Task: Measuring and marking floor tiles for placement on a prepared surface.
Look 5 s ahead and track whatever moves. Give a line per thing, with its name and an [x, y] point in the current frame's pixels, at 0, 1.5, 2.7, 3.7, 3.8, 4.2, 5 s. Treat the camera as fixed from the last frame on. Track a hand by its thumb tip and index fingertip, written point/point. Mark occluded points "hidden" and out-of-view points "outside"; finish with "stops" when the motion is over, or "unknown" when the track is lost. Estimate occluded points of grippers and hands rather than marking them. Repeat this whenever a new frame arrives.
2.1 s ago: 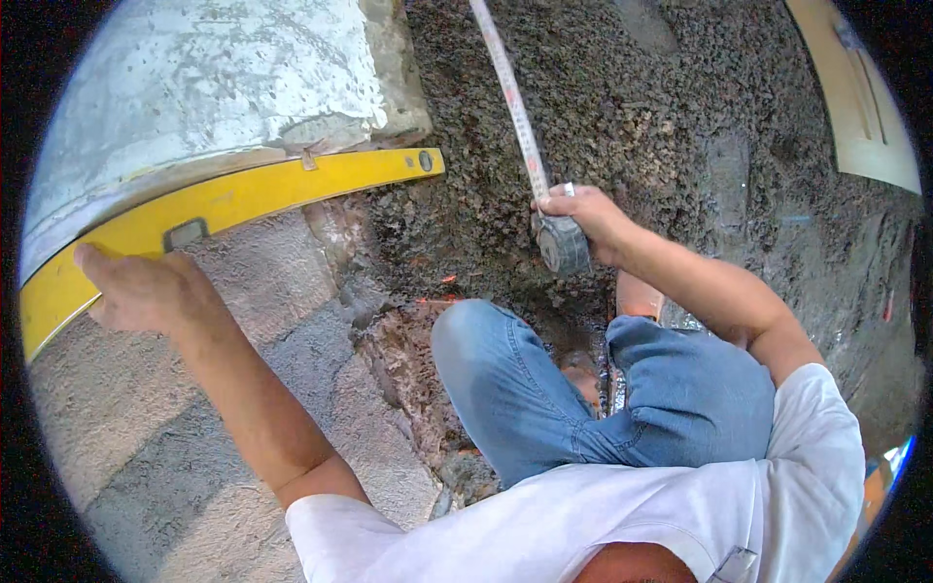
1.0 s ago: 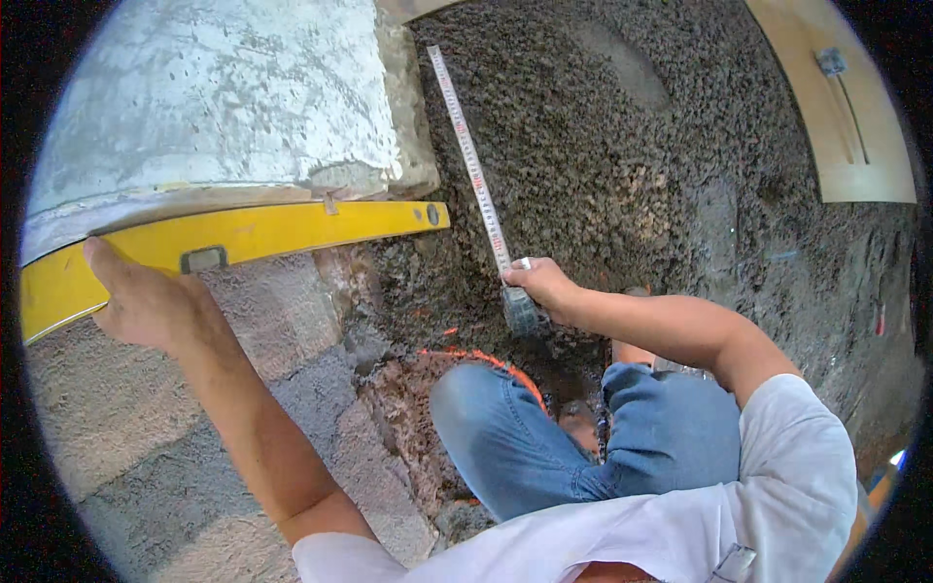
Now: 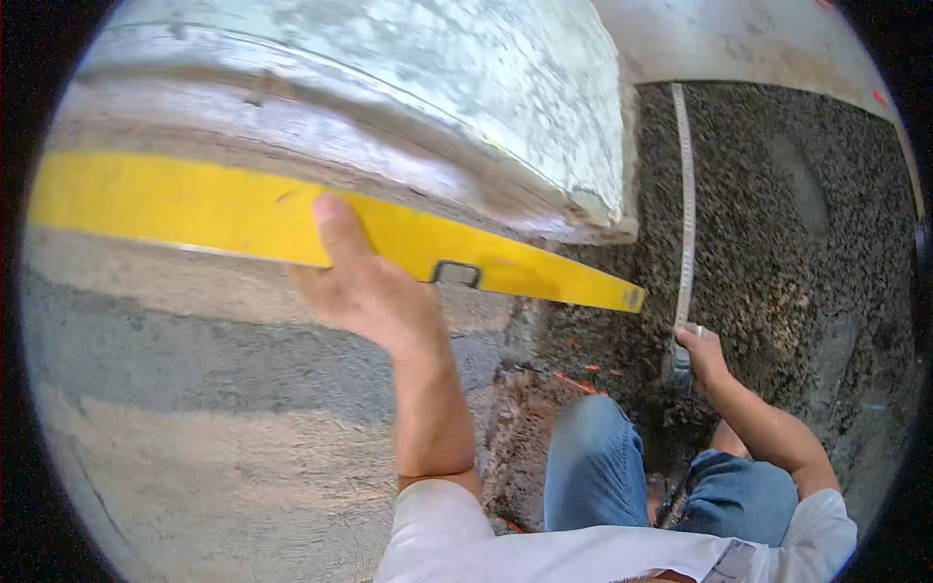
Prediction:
yellow spirit level: [394, 238] [372, 119] [355, 56] [344, 88] [359, 69] [367, 80] [524, 183]
tape measure: [679, 361] [638, 274] [608, 217] [620, 141] [643, 135] [641, 360] [668, 364]
white marker pen: [700, 331] [665, 191] hidden hidden hidden [668, 310] [696, 313]
left hand: [331, 194]/[314, 183] [415, 92]/[351, 120] [457, 94]/[417, 119] [437, 92]/[395, 120] [443, 83]/[401, 111] [449, 86]/[393, 114] [460, 86]/[393, 124]
right hand: [678, 331]/[673, 334] [623, 217]/[612, 219] [591, 172]/[582, 182] [609, 109]/[598, 121] [617, 109]/[607, 121] [638, 319]/[634, 324] [669, 319]/[670, 328]

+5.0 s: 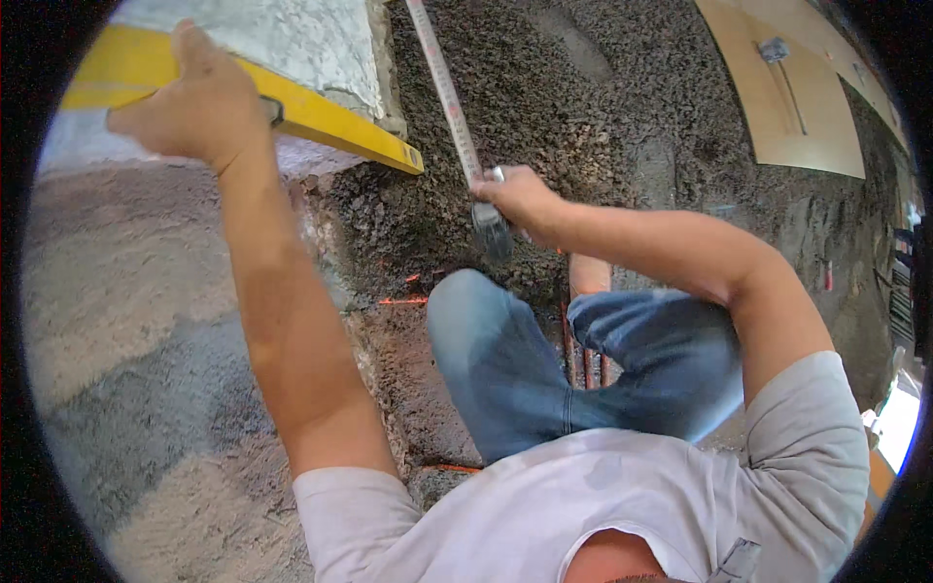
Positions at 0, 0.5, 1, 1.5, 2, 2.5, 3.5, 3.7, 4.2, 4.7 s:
yellow spirit level: [277, 95] [267, 93] [273, 95] [271, 101] [270, 108] [224, 152] [275, 172] [281, 163] stops
tape measure: [491, 233] [481, 288] [471, 315] [464, 320] [456, 320] [453, 314] [450, 298] stops
white marker pen: [499, 175] [487, 257] [475, 282] [467, 288] [460, 288] [455, 281] [452, 270] stops
left hand: [206, 16]/[142, 89] [201, 34]/[143, 93] [201, 33]/[157, 84] [195, 55]/[167, 73] [186, 69]/[163, 68] [137, 180]/[121, 183] [218, 144]/[194, 115] [233, 132]/[210, 103] [234, 128]/[204, 106] [233, 120]/[195, 106]
right hand: [473, 191]/[478, 200] [472, 260]/[481, 268] [465, 285]/[470, 286] [460, 295]/[463, 295] [453, 294]/[458, 294] [455, 291]/[455, 293] [447, 272]/[452, 281] stops

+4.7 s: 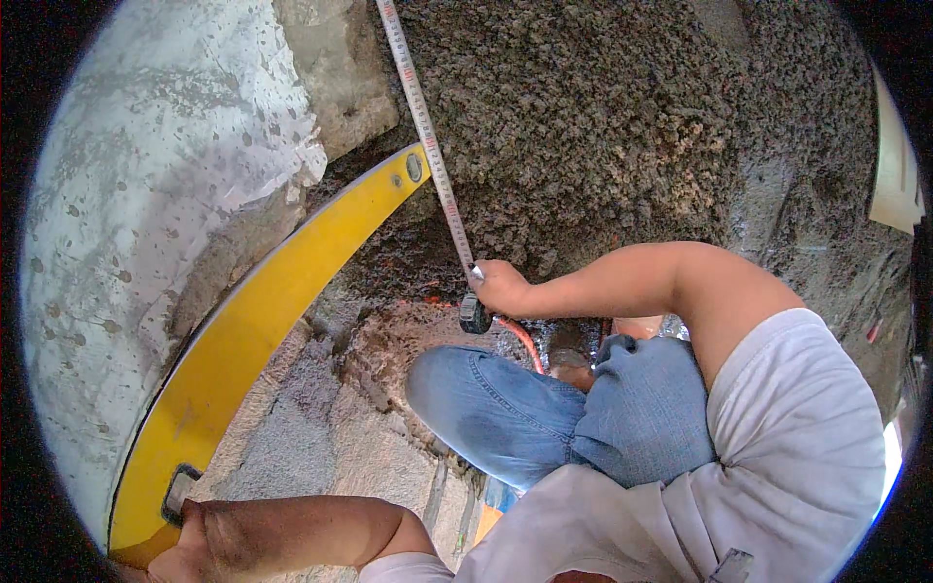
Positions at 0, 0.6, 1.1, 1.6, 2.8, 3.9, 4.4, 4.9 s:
yellow spirit level: [208, 379] [206, 380] [203, 390] [201, 388] [192, 391] [281, 530] [292, 514] [287, 527]
tape measure: [475, 312] [475, 312] [473, 312] [457, 273] [431, 183] [538, 215] [558, 209] [620, 283]
white marker pen: [477, 274] [478, 274] [476, 272] [468, 228] [447, 133] [571, 165] [592, 162] [676, 236]
left hand: [130, 428]/[100, 461] [124, 459]/[100, 481] [120, 463]/[95, 480] [119, 507]/[101, 505] [128, 463]/[99, 485] [197, 574]/[196, 570] [237, 499]/[226, 478] [282, 505]/[273, 491]
right hand: [469, 279]/[475, 282] [471, 281]/[477, 283] [467, 279]/[477, 283] [453, 233]/[463, 244] [428, 144]/[433, 153] [531, 168]/[527, 175] [552, 162]/[550, 171] [629, 224]/[616, 223]

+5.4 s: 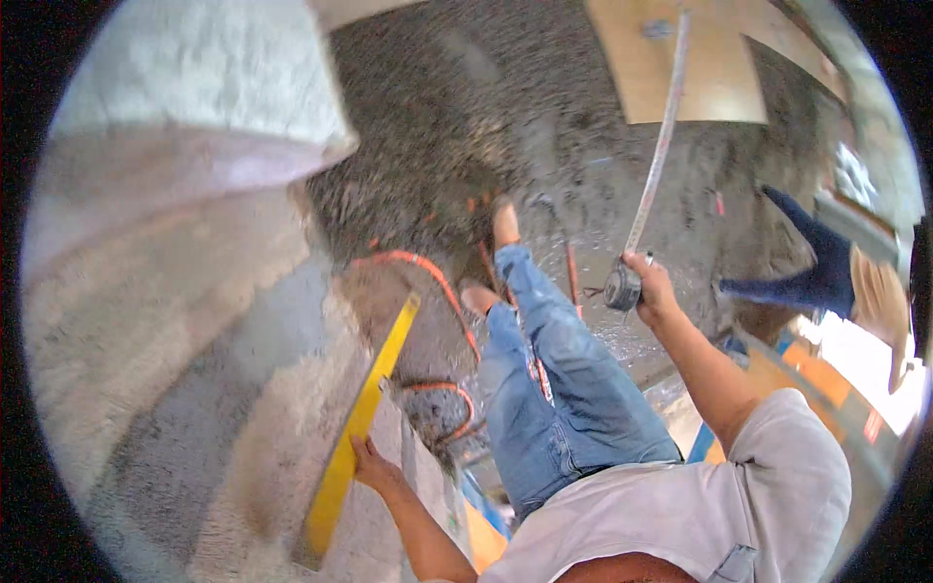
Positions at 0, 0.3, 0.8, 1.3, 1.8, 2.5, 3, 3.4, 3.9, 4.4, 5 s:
yellow spirit level: [362, 415] [376, 434] [382, 434] [382, 434] [382, 434] hidden hidden hidden hidden hidden hidden
tape measure: [622, 286] [663, 339] [691, 331] [734, 215] [806, 112] outside hidden hidden hidden hidden hidden
white marker pen: [649, 259] [696, 318] [726, 309] [755, 175] [798, 79] outside hidden hidden hidden hidden hidden
left hand: [356, 439]/[345, 436] [359, 432]/[351, 428] [355, 448]/[352, 441] [732, 181]/[713, 174] [812, 72]/[798, 62] outside unknown
right hand: [627, 255]/[623, 259] [678, 309]/[670, 312] [708, 299]/[699, 302] [743, 168]/[728, 173] [793, 69]/[782, 80] outside unknown

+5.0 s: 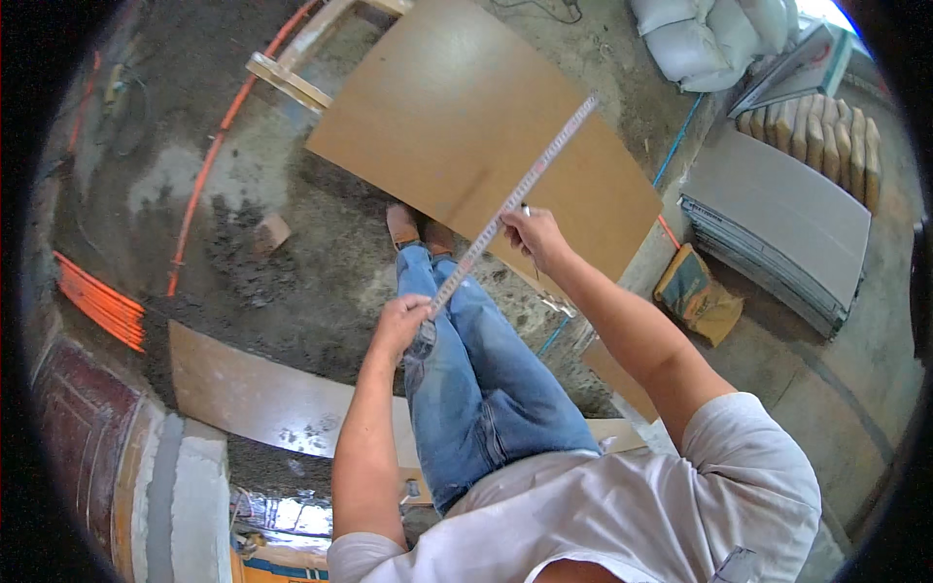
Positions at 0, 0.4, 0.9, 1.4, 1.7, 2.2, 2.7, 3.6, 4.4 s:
tape measure: [423, 335] [433, 214] [434, 199] [427, 197] [421, 200] [422, 200] [423, 200] [422, 201] [422, 210]
white marker pen: [528, 220] [494, 125] [485, 120] [482, 130] [438, 135] [417, 136] [415, 139] [419, 138] [476, 126]
left hand: [428, 312]/[430, 306] [430, 188]/[430, 187] [425, 177]/[426, 176] [415, 177]/[417, 179] [410, 177]/[409, 184] [412, 176]/[407, 182] [413, 175]/[407, 181] [411, 175]/[407, 182] [422, 182]/[422, 188]
right hand: [503, 216]/[506, 232] [479, 125]/[481, 132] [466, 115]/[468, 120] [459, 114]/[462, 123] [431, 117]/[435, 134] [411, 149]/[415, 148] [411, 152]/[417, 149] [411, 144]/[418, 147] [463, 112]/[461, 119]

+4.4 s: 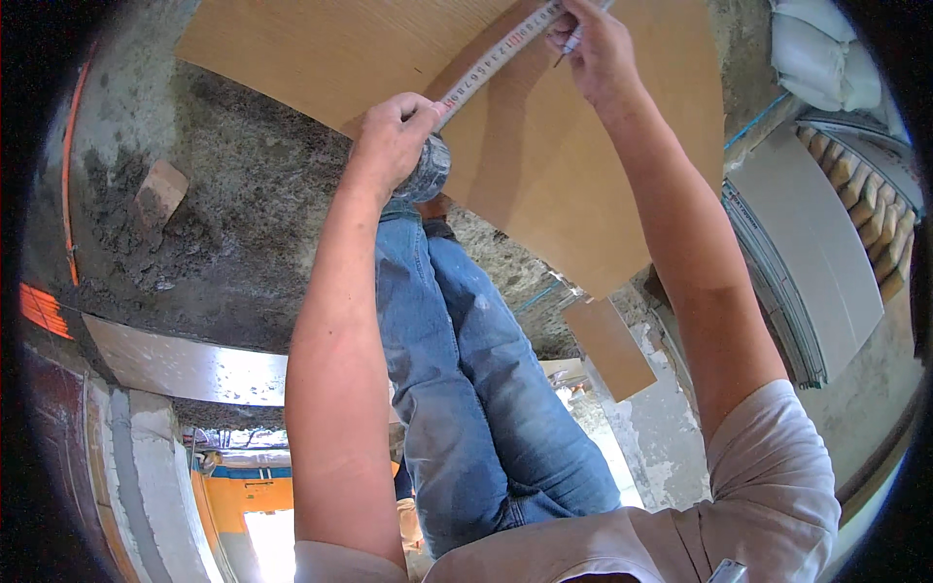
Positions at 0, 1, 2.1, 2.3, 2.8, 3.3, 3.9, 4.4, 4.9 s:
tape measure: [424, 166] [347, 221] [341, 203] [340, 205] [325, 199] [174, 136] [176, 137] [248, 166] [362, 212]
white marker pen: [580, 32] [389, 136] [506, 160] [503, 148] [498, 123] outside outside [357, 20] [485, 123]
left hand: [434, 111]/[432, 118] [356, 172]/[366, 160] [352, 158]/[357, 160] [352, 159]/[356, 162] [336, 151]/[341, 151] [189, 78]/[198, 77] [188, 78]/[199, 77] [262, 108]/[269, 111] [376, 167]/[379, 171]
right hand: outside/[552, 8] [374, 158]/[375, 171] [470, 146]/[462, 158] [482, 134]/[472, 134] [482, 111]/[482, 110] outside outside [352, 30]/[359, 17] [479, 128]/[480, 114]

